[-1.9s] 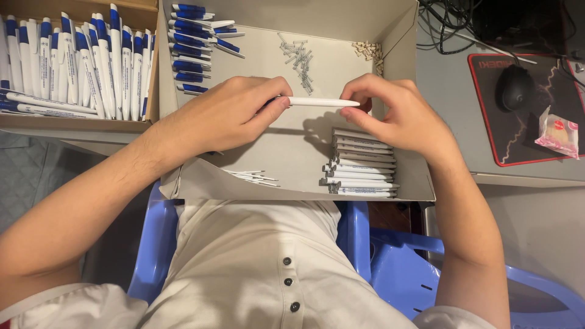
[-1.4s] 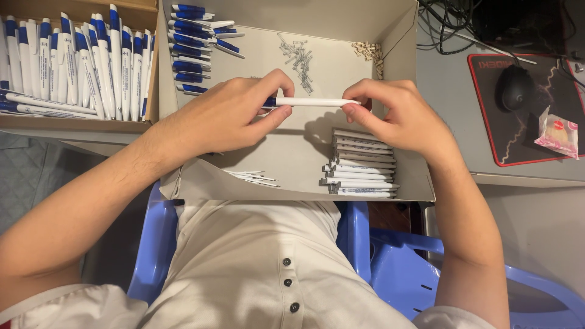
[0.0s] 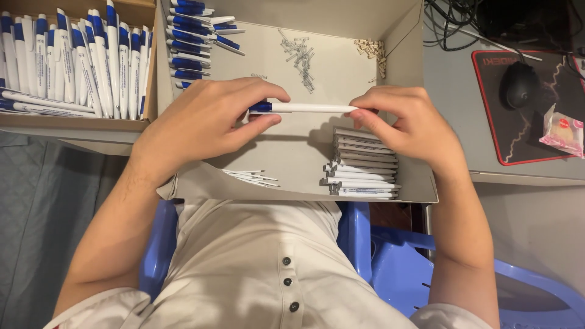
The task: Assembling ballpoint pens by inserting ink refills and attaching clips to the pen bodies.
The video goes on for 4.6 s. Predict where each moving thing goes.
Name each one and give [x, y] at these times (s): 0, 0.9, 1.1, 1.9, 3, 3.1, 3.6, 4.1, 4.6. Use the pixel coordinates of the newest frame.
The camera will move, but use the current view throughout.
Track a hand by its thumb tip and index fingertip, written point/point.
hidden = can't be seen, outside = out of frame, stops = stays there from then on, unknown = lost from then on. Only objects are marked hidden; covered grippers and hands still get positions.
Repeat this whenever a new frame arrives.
left hand: [275, 118]/[283, 104] [274, 126]/[279, 107] [275, 126]/[276, 107] [275, 126]/[274, 112] [276, 126]/[275, 114] [276, 126]/[275, 113] [276, 127]/[275, 114] [276, 128]/[275, 114] [276, 128]/[278, 110]
right hand: [353, 113]/[349, 118] [356, 109]/[357, 126] [356, 110]/[353, 114] [350, 114]/[349, 117] [352, 115]/[350, 117] stops

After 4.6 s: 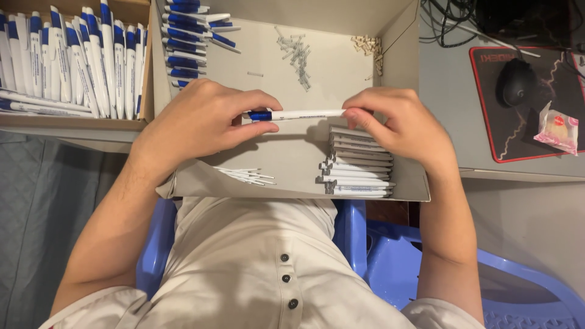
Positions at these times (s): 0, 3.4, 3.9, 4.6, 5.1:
left hand: [272, 127]/[273, 110] [37, 51]/[40, 62] unknown
right hand: [348, 111]/[348, 120] [355, 73]/[353, 86] [359, 86]/[349, 98] [320, 89]/[338, 91] [320, 86]/[327, 89]

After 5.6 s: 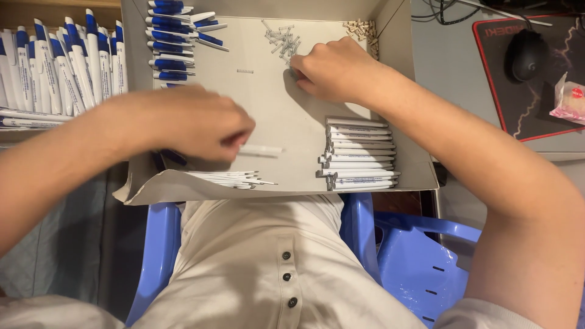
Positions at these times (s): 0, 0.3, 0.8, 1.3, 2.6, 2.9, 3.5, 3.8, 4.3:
thin white ink refill: [256, 149] [248, 65] [256, 49] [264, 39] [262, 43] [264, 47] [266, 58] [273, 61] [256, 77]
small metal spring: hidden hidden hidden hidden [294, 29] [290, 34] [277, 55] [282, 60] [268, 76]
left hand: [227, 143]/[223, 147] [224, 72]/[236, 71] [229, 63]/[230, 55] [240, 69]/[246, 55] [265, 70]/[229, 76] [266, 75]/[233, 80] [264, 65]/[255, 83] [262, 69]/[257, 84] [244, 79]/[227, 90]
right hand: [307, 75]/[314, 77] [309, 73]/[311, 74] [300, 78]/[307, 78] [292, 78]/[300, 75] [316, 23]/[313, 26] [312, 30]/[307, 28] [293, 54]/[292, 55] [296, 59]/[298, 64] [336, 109]/[342, 111]

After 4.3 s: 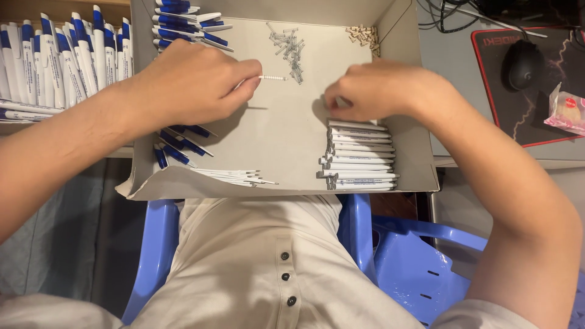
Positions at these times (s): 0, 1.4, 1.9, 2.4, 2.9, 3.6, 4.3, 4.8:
thin white ink refill: [260, 78] [276, 98] [268, 74] [257, 57] hidden hidden hidden hidden
small metal spring: [272, 78] [287, 100] hidden hidden hidden hidden hidden hidden
white pen barrel: [356, 125] [313, 105] [296, 90] [293, 89] [291, 96] [285, 103] stops
left hand: [249, 80]/[230, 90] [267, 100]/[255, 101] [265, 87]/[281, 59] [269, 74]/[276, 39] [274, 82]/[282, 62] [280, 84]/[283, 88] [288, 91]/[286, 89] [295, 91]/[297, 101]
right hand: [337, 112]/[343, 114] [308, 105]/[309, 98] [304, 94]/[300, 84] [298, 86]/[297, 79] [295, 88]/[295, 81] [297, 95]/[294, 89] [316, 90]/[297, 82] [313, 64]/[298, 69]

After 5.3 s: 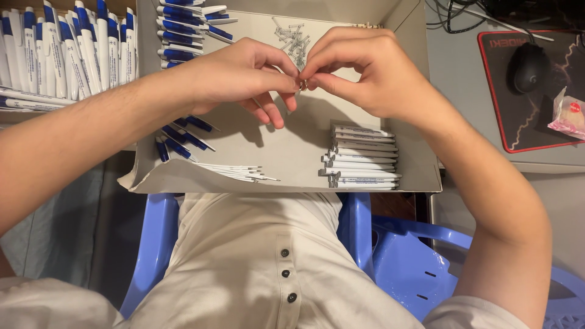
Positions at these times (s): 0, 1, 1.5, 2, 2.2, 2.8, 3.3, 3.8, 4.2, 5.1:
left hand: [299, 89]/[302, 94] [295, 88]/[302, 95] [294, 87]/[304, 96] [301, 87]/[305, 97] [301, 86]/[304, 100] [296, 85]/[299, 98] [295, 83]/[301, 96] [294, 84]/[301, 95] [296, 85]/[297, 94] [188, 74]/[189, 71]
right hand: [307, 76]/[303, 80] [296, 87]/[296, 86] [294, 88]/[298, 83] [295, 89]/[298, 84] [297, 89]/[298, 84] [295, 92]/[297, 82] [297, 92]/[305, 87] [301, 83]/[293, 81] [301, 91]/[295, 83] [297, 103]/[291, 99]

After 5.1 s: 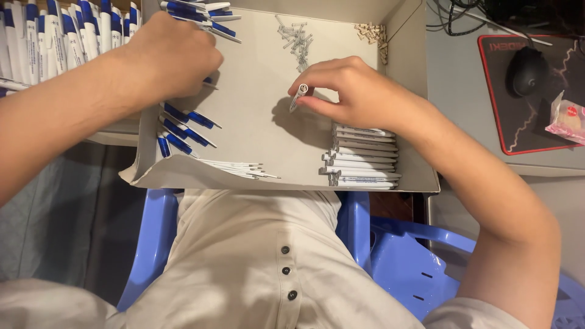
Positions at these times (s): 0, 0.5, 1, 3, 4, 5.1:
white pen barrel: [298, 99] [300, 87] [300, 88] [305, 69] [307, 83] [308, 84]
small beige click cam: [303, 88] [290, 79] [289, 80] hidden hidden hidden
blue pen top with white clip: [207, 81] [268, 71] [270, 78] [262, 68] [264, 83] [264, 83]
left hand: [189, 70]/[191, 67] [257, 66]/[256, 61] [257, 70]/[257, 67] [261, 72]/[251, 79] [273, 92]/[277, 83] [276, 85]/[276, 84]
right hand: [299, 100]/[293, 97] [299, 93]/[319, 97] [300, 94]/[310, 97] [380, 146]/[380, 144] [343, 84]/[339, 89] [342, 83]/[342, 90]

